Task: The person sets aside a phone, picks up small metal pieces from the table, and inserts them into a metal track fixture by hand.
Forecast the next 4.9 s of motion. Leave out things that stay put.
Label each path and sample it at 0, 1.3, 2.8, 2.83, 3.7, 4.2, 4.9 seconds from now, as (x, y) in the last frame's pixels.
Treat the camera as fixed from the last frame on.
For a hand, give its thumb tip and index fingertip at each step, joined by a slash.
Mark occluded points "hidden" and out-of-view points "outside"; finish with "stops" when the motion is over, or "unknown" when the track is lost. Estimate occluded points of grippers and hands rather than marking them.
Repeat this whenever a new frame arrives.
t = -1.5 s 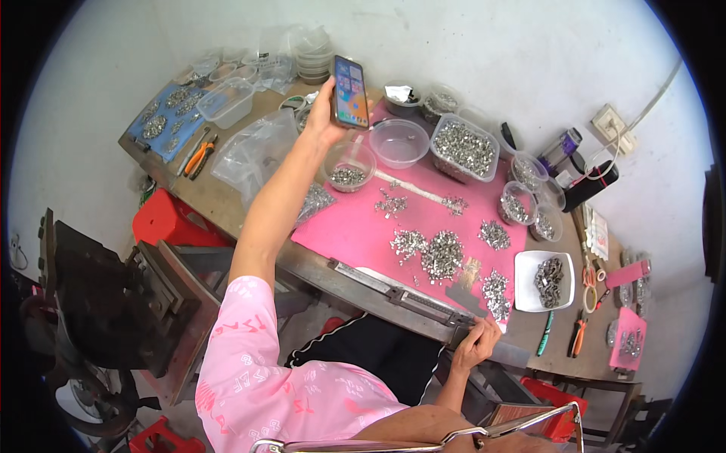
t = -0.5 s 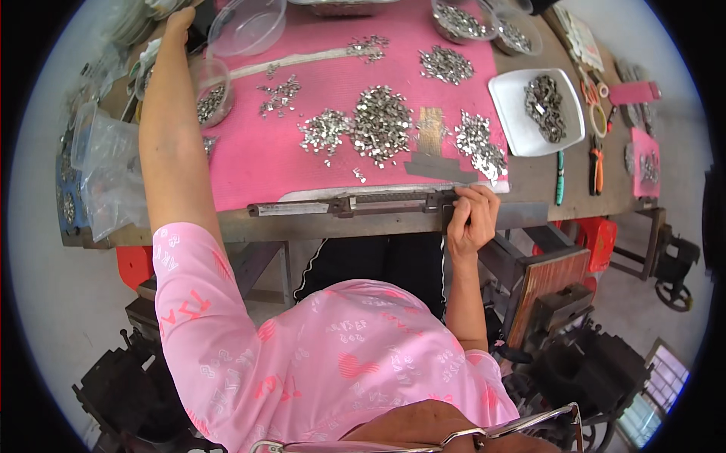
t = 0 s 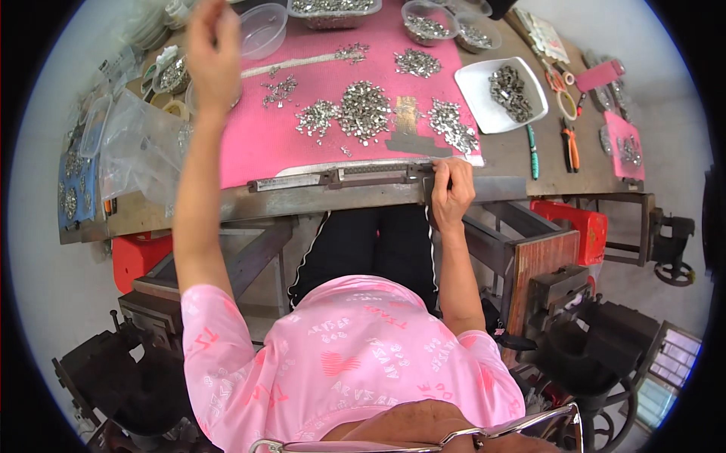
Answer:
left hand: (229, 18)/outside (350, 178)/(354, 160) (420, 118)/(424, 108) (420, 117)/(423, 108) (420, 115)/(423, 105) (421, 115)/(421, 110) (400, 132)/(399, 127)
right hand: (440, 162)/(439, 165) (447, 147)/(451, 146) (445, 132)/(444, 124) (443, 130)/(443, 121) (442, 132)/(440, 120) (432, 136)/(432, 130) (426, 142)/(429, 139)

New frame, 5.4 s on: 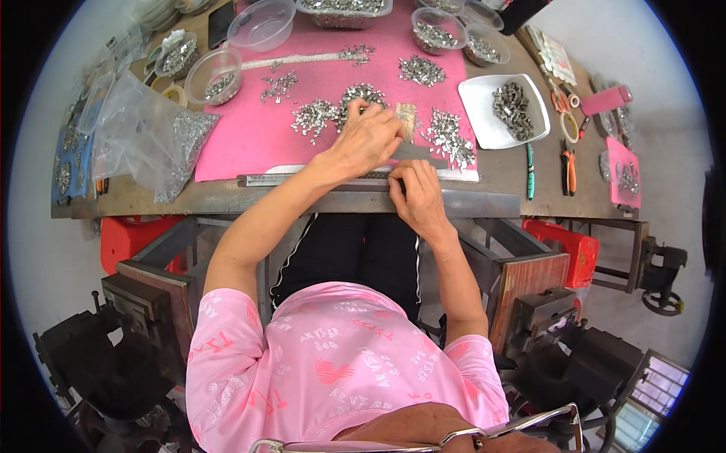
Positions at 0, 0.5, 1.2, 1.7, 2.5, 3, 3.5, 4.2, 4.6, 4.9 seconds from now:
long metal track fixture: (354, 180) (354, 180) (354, 180) (354, 180) (346, 178) (343, 175) (331, 178) stops
left hand: (396, 141)/(397, 137) (380, 179)/(380, 172) (381, 174)/(382, 161) (383, 180)/(382, 173) (331, 194)/(317, 168) (331, 190)/(315, 166) (317, 142)/(318, 135) (309, 142)/(308, 136) stops
right hand: (394, 181)/(396, 176) (421, 161)/(423, 157) (416, 143)/(416, 137) (412, 160)/(418, 159) (388, 178)/(390, 174) (400, 176)/(403, 167) (334, 135)/(327, 126) (334, 141)/(333, 135) (335, 141)/(336, 136) (351, 171)/(352, 166)

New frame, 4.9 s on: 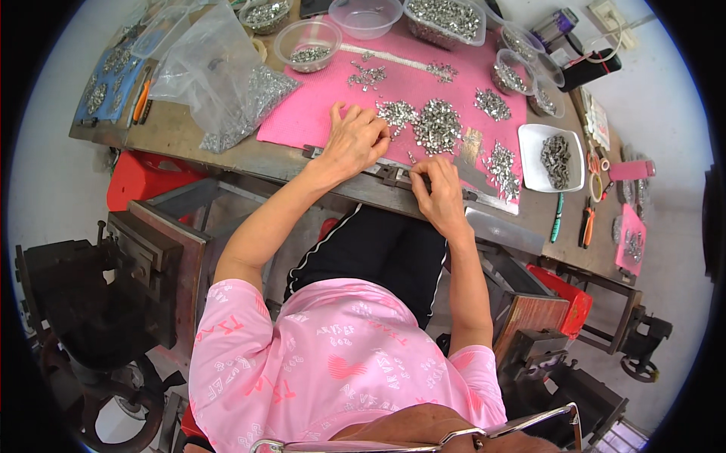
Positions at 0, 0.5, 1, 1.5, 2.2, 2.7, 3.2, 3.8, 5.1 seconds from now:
left hand: (383, 140)/(381, 135) (379, 140)/(377, 135) (374, 137)/(375, 132) (394, 172)/(395, 166) (403, 176)/(405, 170) (379, 128)/(381, 122) (378, 135)/(375, 131) (375, 137)/(373, 131) (372, 137)/(373, 131)
right hand: (414, 176)/(417, 171) (406, 157)/(408, 155) (399, 145)/(400, 140) (402, 142)/(403, 139) (421, 181)/(421, 176) (394, 139)/(392, 134) (414, 151)/(417, 145) (424, 162)/(429, 159) (403, 141)/(402, 137)

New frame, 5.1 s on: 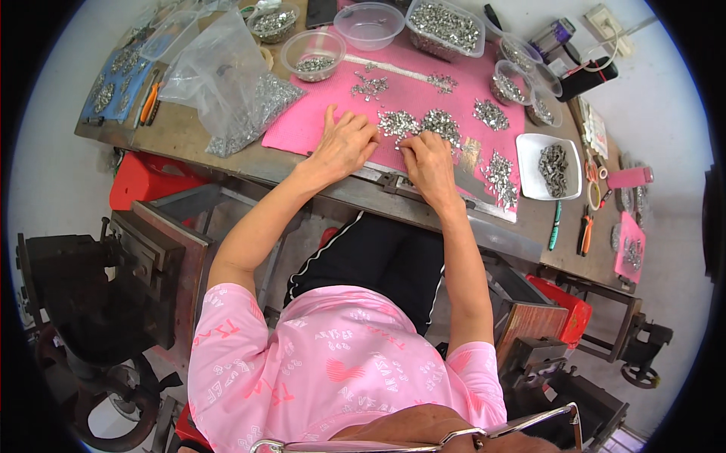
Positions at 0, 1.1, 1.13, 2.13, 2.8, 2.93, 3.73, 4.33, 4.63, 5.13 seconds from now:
left hand: (374, 146)/(375, 139) (413, 185)/(414, 178) (408, 179)/(410, 172) (377, 141)/(375, 138) (373, 139)/(372, 136) (391, 157)/(390, 153) (399, 152)/(399, 145) (424, 184)/(423, 178) (431, 193)/(431, 188) (410, 182)/(408, 167)
right hand: (404, 150)/(403, 146) (429, 195)/(431, 189) (429, 193)/(431, 188) (399, 143)/(400, 138) (412, 148)/(414, 144) (434, 167)/(436, 163) (439, 198)/(442, 192) (457, 194)/(460, 190) stops

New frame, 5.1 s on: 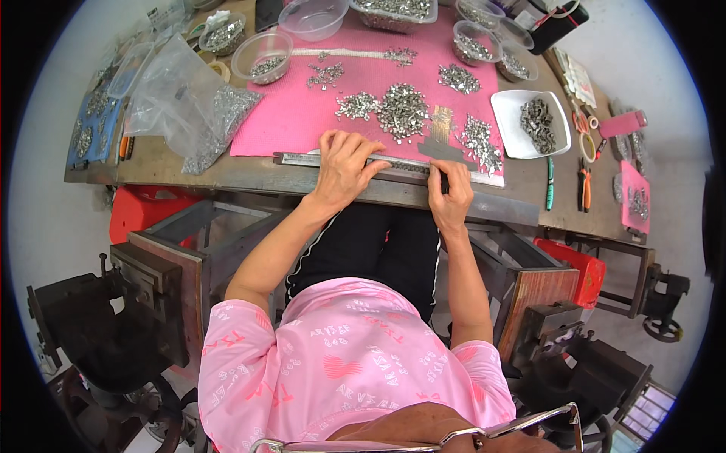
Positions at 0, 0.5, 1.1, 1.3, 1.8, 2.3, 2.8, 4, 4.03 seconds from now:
left hand: (383, 163)/(378, 149) (363, 182)/(351, 168) (363, 171)/(353, 159) (376, 170)/(378, 150) (379, 159)/(382, 136) (379, 142)/(384, 123) (374, 139)/(375, 131) stops
right hand: (433, 168)/(435, 163) (423, 189)/(434, 176) (428, 185)/(436, 169) (426, 167)/(429, 153) (400, 141)/(402, 131) (419, 149)/(418, 141) (409, 147)/(409, 143) stops

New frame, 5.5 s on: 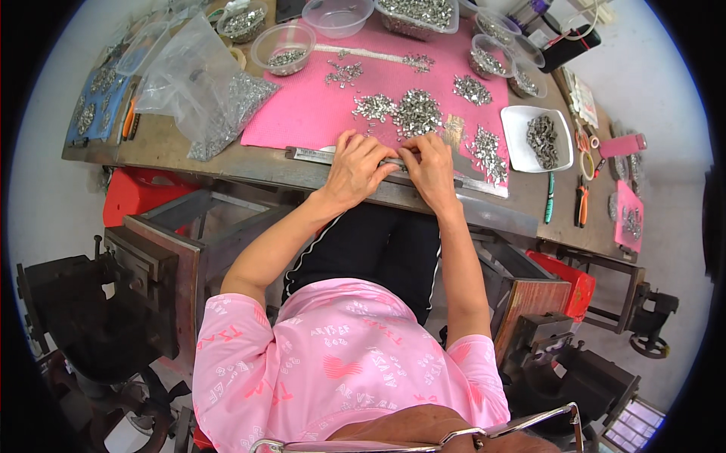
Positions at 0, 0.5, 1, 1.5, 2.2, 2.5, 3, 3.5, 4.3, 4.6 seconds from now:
left hand: (393, 167)/(391, 155) (391, 158)/(391, 152) (402, 163)/(396, 148) (399, 140)/(399, 136) (400, 153)/(400, 148) (407, 172)/(405, 166) (407, 171)/(407, 163) (411, 153)/(415, 126) (399, 144)/(398, 138) (399, 148)/(398, 141)
right hand: (404, 152)/(407, 148) (406, 166)/(408, 164) (421, 147)/(422, 144) (413, 166)/(414, 163) (427, 166)/(430, 158) (419, 174)/(424, 158) (432, 160)/(436, 143) (437, 158)/(434, 149) (426, 149)/(432, 149) (426, 144)/(431, 144)

